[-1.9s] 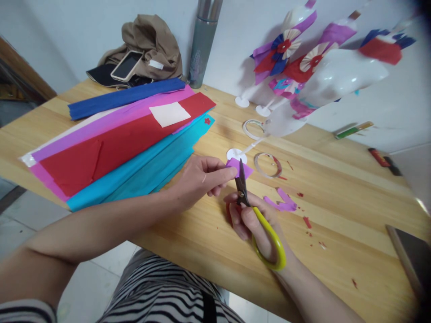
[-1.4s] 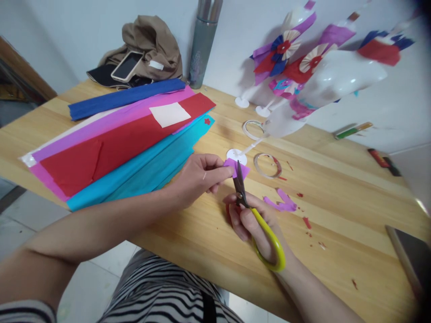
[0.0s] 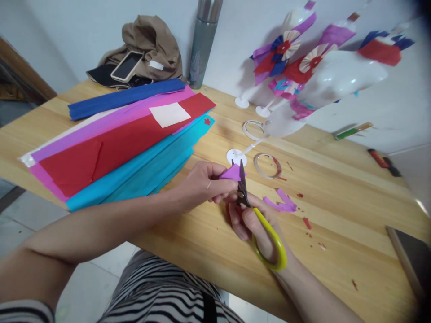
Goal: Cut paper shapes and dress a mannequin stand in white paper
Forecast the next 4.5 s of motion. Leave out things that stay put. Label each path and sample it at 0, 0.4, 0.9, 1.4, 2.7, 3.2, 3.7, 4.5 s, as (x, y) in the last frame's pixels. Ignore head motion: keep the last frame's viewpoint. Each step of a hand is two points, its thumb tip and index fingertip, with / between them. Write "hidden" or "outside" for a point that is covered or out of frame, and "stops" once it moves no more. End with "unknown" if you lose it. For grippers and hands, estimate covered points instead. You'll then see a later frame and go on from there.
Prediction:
scissors with yellow and red handles: (251, 213) (249, 211) (271, 195) (273, 194) (272, 194) (279, 194) (269, 192) (263, 196)
small purple paper piece: (232, 173) (229, 165) (237, 169) (242, 185) (241, 190) (247, 186) (243, 192) (234, 190)
left hand: (238, 186)/(223, 196) (236, 170)/(221, 184) (242, 173)/(223, 187) (248, 194)/(234, 200) (242, 186)/(231, 198) (242, 187)/(234, 197) (240, 189)/(241, 195) (235, 185)/(227, 189)
right hand: (242, 208)/(225, 200) (242, 208)/(224, 201) (242, 191)/(249, 186) (242, 188)/(254, 182) (241, 191)/(254, 183) (256, 187)/(260, 179) (251, 188)/(250, 181) (237, 192)/(244, 185)

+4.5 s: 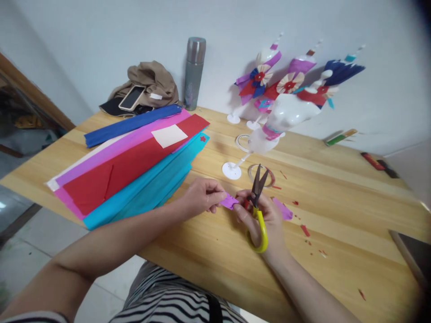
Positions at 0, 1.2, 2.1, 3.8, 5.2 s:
scissors with yellow and red handles: (256, 206) (217, 211) stops
small purple paper piece: (229, 202) (225, 186) hidden hidden hidden
white paper sheet: (169, 135) (169, 135) (169, 135) (169, 135) (201, 161)
left hand: (230, 197)/(223, 202) (226, 183)/(218, 192) (233, 207)/(228, 210) (221, 189)/(218, 190) (192, 154)/(185, 157)
right hand: (232, 203)/(238, 197) (223, 214)/(217, 203) (282, 168)/(277, 176) unknown

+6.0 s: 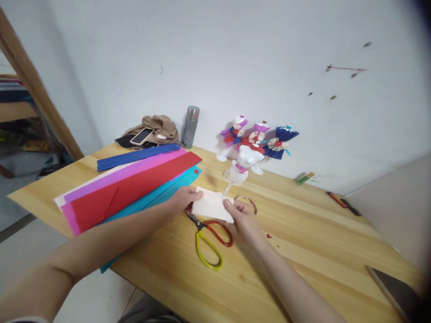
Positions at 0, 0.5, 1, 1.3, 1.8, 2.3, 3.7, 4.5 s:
white paper sheet: (212, 205) (208, 213) (205, 209) (200, 218) (212, 209) (211, 201) (218, 197) (221, 186)
white mannequin stand with pink waistband: (241, 165) (242, 165) (249, 161) stops
right hand: (224, 197)/(225, 215) (220, 188)/(221, 192) (230, 187)/(229, 193) (209, 223)/(206, 216) (221, 204)/(223, 213) (231, 197)/(233, 191) (243, 198)/(239, 189) (257, 191)/(258, 185)

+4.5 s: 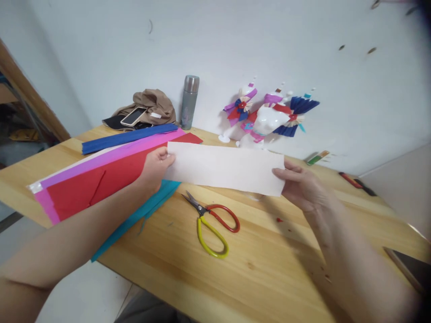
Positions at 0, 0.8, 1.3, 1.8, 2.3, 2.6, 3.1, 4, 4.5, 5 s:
white paper sheet: (225, 167) (233, 174) (230, 172) (232, 172) (231, 172) (229, 174) stops
right hand: (268, 170)/(269, 163) (293, 168)/(294, 168) (276, 171)/(279, 158) (278, 165)/(282, 171) (280, 165)/(282, 169) (277, 166)/(279, 172) (278, 167)/(283, 169) stops

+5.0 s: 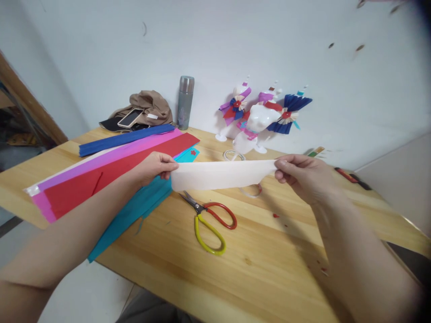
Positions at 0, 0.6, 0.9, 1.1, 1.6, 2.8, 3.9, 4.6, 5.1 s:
white paper sheet: (223, 175) (224, 174) (225, 174) (224, 174) (223, 174) (238, 138) (245, 129) (249, 131) (226, 147)
left hand: (180, 167)/(175, 172) (181, 166)/(174, 171) (182, 167)/(174, 170) (184, 169)/(173, 169) (184, 171)/(178, 172) (187, 120)/(178, 125) unknown
right hand: (270, 163)/(276, 165) (271, 165)/(278, 163) (272, 164)/(280, 163) (273, 164)/(281, 163) (272, 161)/(276, 162) (303, 141)/(309, 143) (306, 131)/(312, 129) (300, 133)/(305, 134) (291, 131)/(282, 138)

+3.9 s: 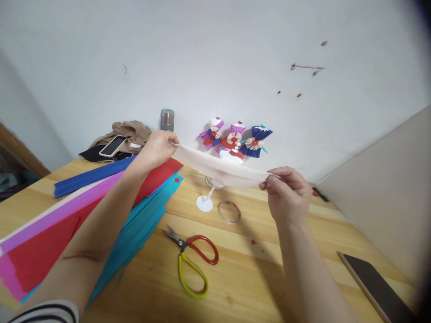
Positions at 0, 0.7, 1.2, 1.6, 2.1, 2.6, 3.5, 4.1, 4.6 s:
white paper sheet: (219, 170) (221, 172) (201, 194) (218, 212) (216, 209) (206, 218) (205, 221) (193, 198) (180, 203)
white mannequin stand with pink waistband: (226, 169) (226, 169) (226, 169) (223, 171) (222, 174) (218, 176) (218, 176) (228, 182) (227, 191)
right hand: (265, 176)/(269, 174) (261, 177)/(265, 177) (251, 183)/(246, 185) (233, 155)/(236, 156) (231, 161)/(232, 167) (232, 162)/(233, 163) (229, 168)/(229, 155) (237, 174)/(231, 157) (235, 178)/(233, 164)

